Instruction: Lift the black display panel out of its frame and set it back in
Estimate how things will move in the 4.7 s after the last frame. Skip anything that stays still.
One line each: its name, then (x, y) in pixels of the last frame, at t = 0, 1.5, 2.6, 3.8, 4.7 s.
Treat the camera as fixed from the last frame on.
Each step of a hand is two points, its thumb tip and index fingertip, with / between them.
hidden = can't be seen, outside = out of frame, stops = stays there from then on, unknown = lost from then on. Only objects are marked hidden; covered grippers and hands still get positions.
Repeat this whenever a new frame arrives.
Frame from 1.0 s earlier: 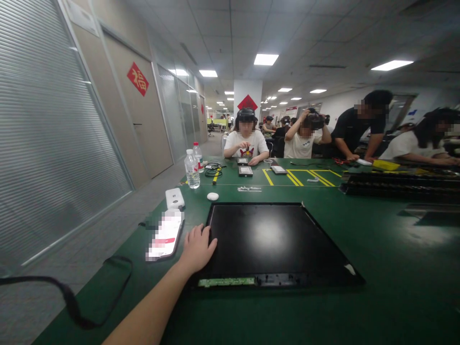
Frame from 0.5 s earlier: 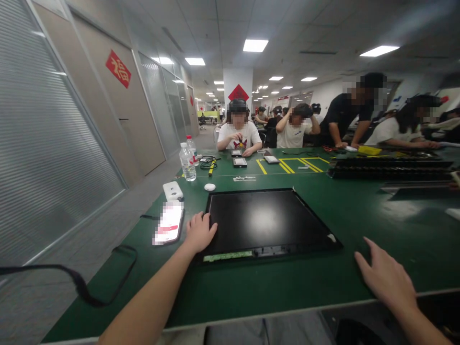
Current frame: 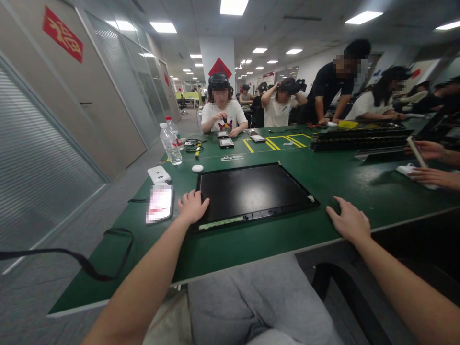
left hand: (206, 198)/(199, 193) (207, 199)/(201, 193) (195, 197)/(193, 199) (197, 189)/(193, 191) (202, 190)/(200, 189)
right hand: (328, 205)/(332, 198) (332, 205)/(334, 202) (289, 179)/(290, 179) (293, 182)/(290, 182) (292, 182)/(289, 181)

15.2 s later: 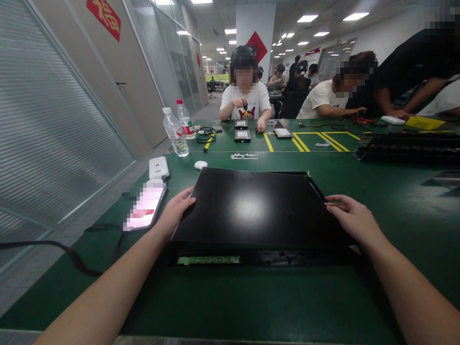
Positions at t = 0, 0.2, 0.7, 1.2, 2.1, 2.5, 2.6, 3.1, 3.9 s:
left hand: (198, 199)/(200, 187) (199, 200)/(201, 188) (201, 201)/(201, 189) (203, 201)/(202, 189) (203, 201)/(202, 189) (203, 201)/(201, 190) (204, 201)/(202, 190) (204, 201)/(200, 191) (206, 205)/(201, 196)

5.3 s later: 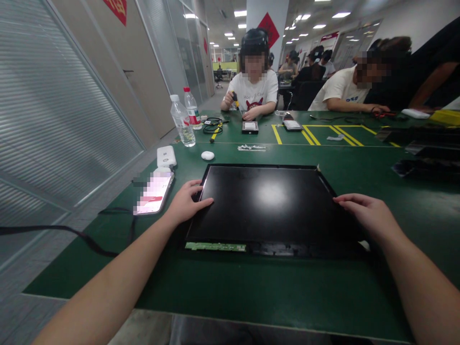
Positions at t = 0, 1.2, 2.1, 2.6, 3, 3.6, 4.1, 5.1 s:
left hand: (214, 200)/(207, 193) (214, 200)/(207, 192) (218, 209)/(221, 201) (224, 239)/(236, 218) (223, 241)/(236, 221) (222, 239)/(236, 226) stops
right hand: (340, 202)/(336, 203) (339, 203)/(335, 203) (338, 203)/(334, 203) (337, 203)/(333, 204) (337, 203)/(334, 204) (335, 203)/(331, 204) (335, 203)/(331, 204) (326, 243)/(313, 202)

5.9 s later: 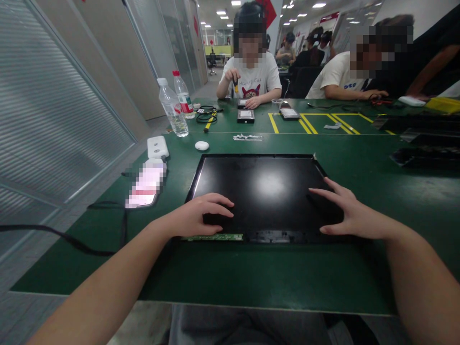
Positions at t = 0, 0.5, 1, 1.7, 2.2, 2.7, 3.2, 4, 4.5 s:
left hand: (220, 227)/(234, 219) (200, 189)/(203, 183) (195, 189)/(202, 185) (195, 190)/(202, 185) (195, 190)/(201, 186) (195, 187)/(195, 184) (192, 181)/(199, 177) (195, 171)/(187, 164) (199, 174)/(196, 166)
right hand: (320, 226)/(310, 191) (328, 195)/(327, 187) (338, 196)/(327, 189) (339, 200)/(326, 189) (340, 200)/(326, 190) (334, 195)/(326, 190) (330, 194)/(327, 191) stops

